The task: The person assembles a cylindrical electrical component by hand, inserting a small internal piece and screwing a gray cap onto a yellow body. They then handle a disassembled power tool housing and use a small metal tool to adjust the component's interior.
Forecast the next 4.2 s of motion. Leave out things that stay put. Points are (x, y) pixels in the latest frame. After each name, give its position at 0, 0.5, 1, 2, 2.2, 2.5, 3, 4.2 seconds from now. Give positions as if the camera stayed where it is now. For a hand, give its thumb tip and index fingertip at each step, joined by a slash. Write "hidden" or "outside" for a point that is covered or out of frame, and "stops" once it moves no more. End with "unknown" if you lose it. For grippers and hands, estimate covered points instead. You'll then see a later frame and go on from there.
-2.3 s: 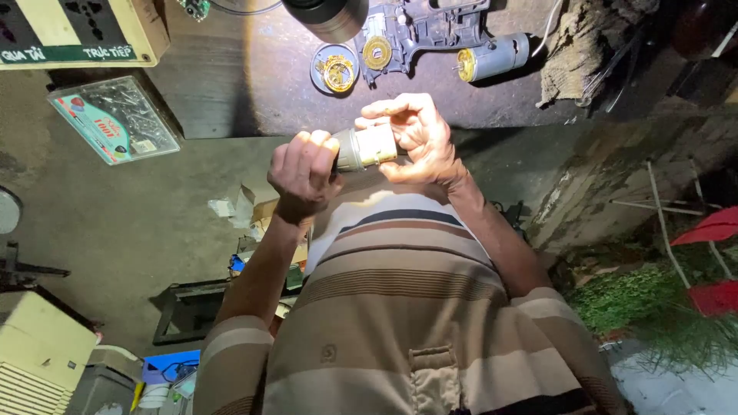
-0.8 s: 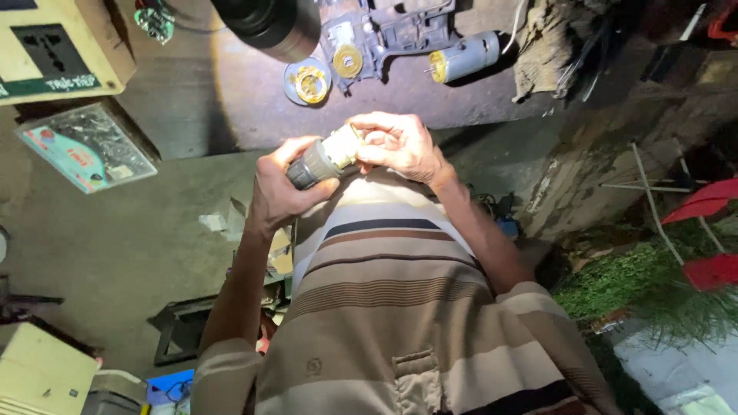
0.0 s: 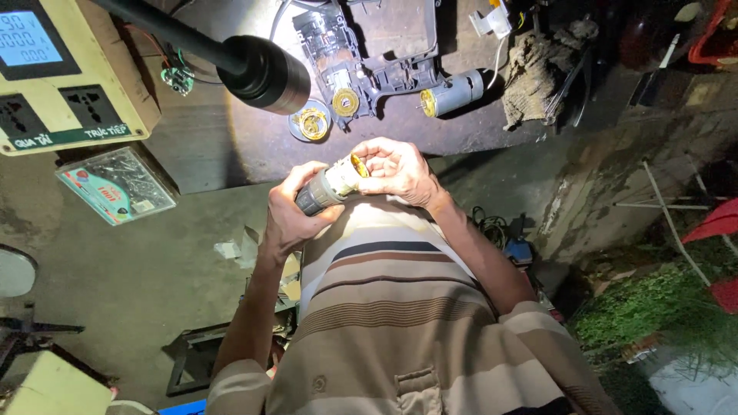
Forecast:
left hand: (341, 209)/(327, 168) (343, 203)/(327, 163) (329, 195)/(321, 166) (328, 200)/(315, 169) (328, 200)/(316, 169) (313, 187)/(313, 173) (312, 198)/(314, 182) (333, 221)/(334, 216)

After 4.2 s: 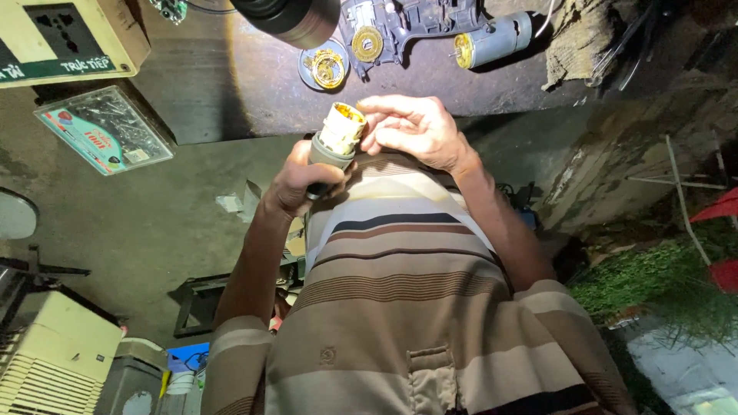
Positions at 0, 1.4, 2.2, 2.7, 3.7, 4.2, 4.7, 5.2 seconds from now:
gray and yellow drill gearbox with chuck: (336, 144) (342, 134) (340, 135) (342, 138) (320, 127) (326, 143) stops
left hand: (346, 181)/(347, 174) (348, 154)/(329, 128) (332, 130)/(328, 112) (331, 133)/(332, 117) (308, 123)/(306, 104) (336, 164)/(308, 114) unknown
right hand: (380, 137)/(364, 109) (366, 160)/(363, 106) (366, 160)/(362, 110) (365, 162)/(365, 120) (381, 149)/(386, 124) (421, 114)/(421, 114) (447, 94)/(448, 84) (356, 56)/(361, 61)

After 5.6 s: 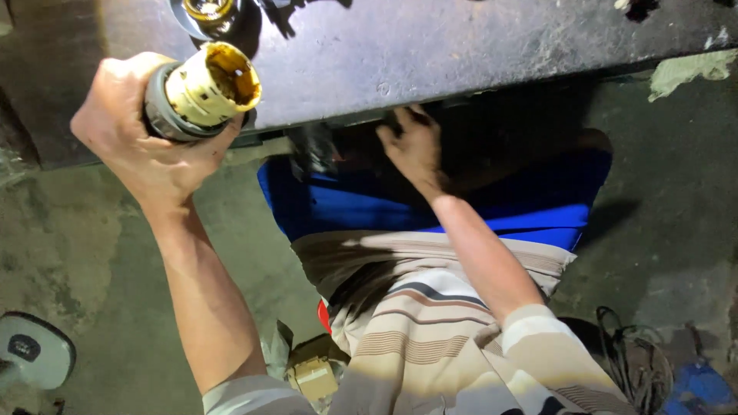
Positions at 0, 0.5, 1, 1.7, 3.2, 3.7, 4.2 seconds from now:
gray and yellow drill gearbox with chuck: (198, 95) (178, 92) (188, 106) (218, 119) (216, 119) (204, 113) (203, 110)
black plastic drill housing half: (314, 148) (458, 208) (656, 140) hidden outside outside outside
left hand: (246, 98)/(182, 68) (229, 99)/(144, 77) (235, 96)/(172, 78) (226, 115)/(202, 99) (174, 142)/(201, 100) (164, 126)/(194, 94) (159, 125)/(192, 93)
right hand: (384, 126)/(391, 115) (532, 201)/(526, 171) (690, 208)/(719, 160) unknown

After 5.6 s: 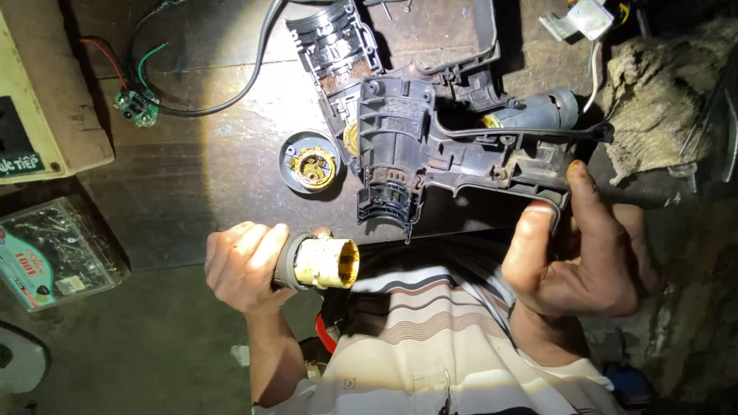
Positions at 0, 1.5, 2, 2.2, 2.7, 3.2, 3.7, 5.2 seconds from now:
black plastic drill housing half: (444, 150) (435, 201) (436, 162) (439, 156) (443, 156) (436, 159) (437, 153) (507, 172)
left hand: (325, 236)/(283, 231) (334, 230)/(288, 235) (317, 227)/(281, 228) (316, 228)/(280, 229) (319, 229)/(279, 227) (320, 230)/(280, 227) (318, 228)/(279, 228) (307, 266)/(281, 232)
right hand: (547, 205)/(580, 169) (487, 282)/(486, 267) (538, 198)/(550, 170) (522, 194)/(542, 163) (522, 194)/(543, 163) (525, 206)/(537, 173) (507, 200)/(534, 163) (559, 229)/(604, 201)

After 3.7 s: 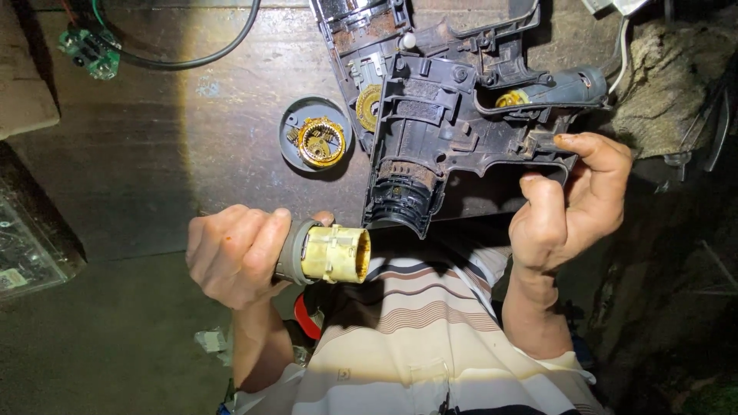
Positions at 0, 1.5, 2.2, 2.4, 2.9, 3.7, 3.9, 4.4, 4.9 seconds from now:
gray and yellow drill gearbox with chuck: (318, 252) (321, 257) (322, 255) (321, 256) (323, 255) (318, 233) (317, 233) (323, 235) (321, 208)
black plastic drill housing half: (458, 134) (520, 157) (524, 149) (526, 148) (526, 146) (551, 139) (548, 141) (537, 147) (543, 147)
left hand: (330, 214)/(285, 214) (321, 257)/(287, 218) (302, 286)/(288, 221) (303, 281)/(288, 221) (322, 250)/(289, 218) (299, 265)/(284, 197) (302, 271)/(283, 197) (316, 267)/(284, 199) (303, 218)/(288, 179)
right hand: (531, 186)/(566, 149) (570, 217)/(617, 189) (576, 208)/(621, 185) (577, 208)/(622, 184) (577, 206)/(624, 182) (590, 204)/(639, 185) (588, 207)/(635, 185) stops

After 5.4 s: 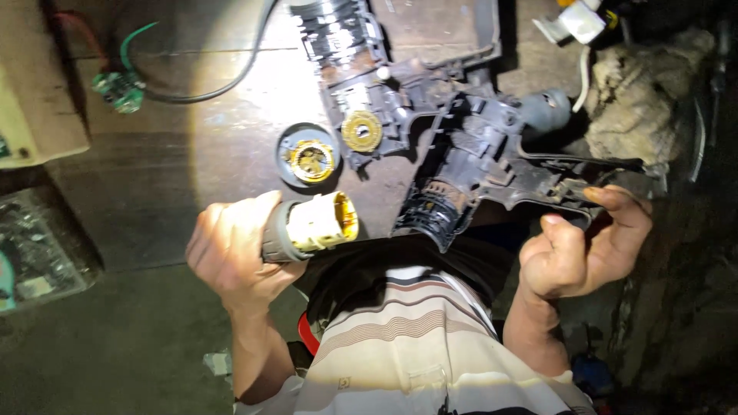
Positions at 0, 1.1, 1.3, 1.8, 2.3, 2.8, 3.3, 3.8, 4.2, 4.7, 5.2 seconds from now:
gray and yellow drill gearbox with chuck: (306, 226) (345, 293) (370, 294) (382, 280) (402, 284) (407, 290) (408, 267) (406, 291) (407, 301) (411, 302) (413, 297)
black plastic drill housing half: (498, 173) (485, 246) hidden hidden hidden hidden hidden hidden hidden hidden hidden
left hand: (309, 262)/(276, 199) (356, 293)/(334, 275) (374, 298)/(362, 284) (382, 287)/(372, 277) (404, 289)/(393, 271) (413, 308)/(390, 282) (407, 292)/(389, 256) (407, 308)/(400, 274) (418, 323)/(406, 284) stops
right hand: (551, 225)/(593, 203) (519, 253)/(533, 231) (493, 231)/(501, 216) (433, 188)/(418, 167) (414, 279)/(401, 262) (426, 282)/(411, 279) (429, 246)/(428, 262) (434, 270)/(418, 269) (441, 282)/(423, 279) (443, 282)/(425, 278) (445, 278)/(427, 275)

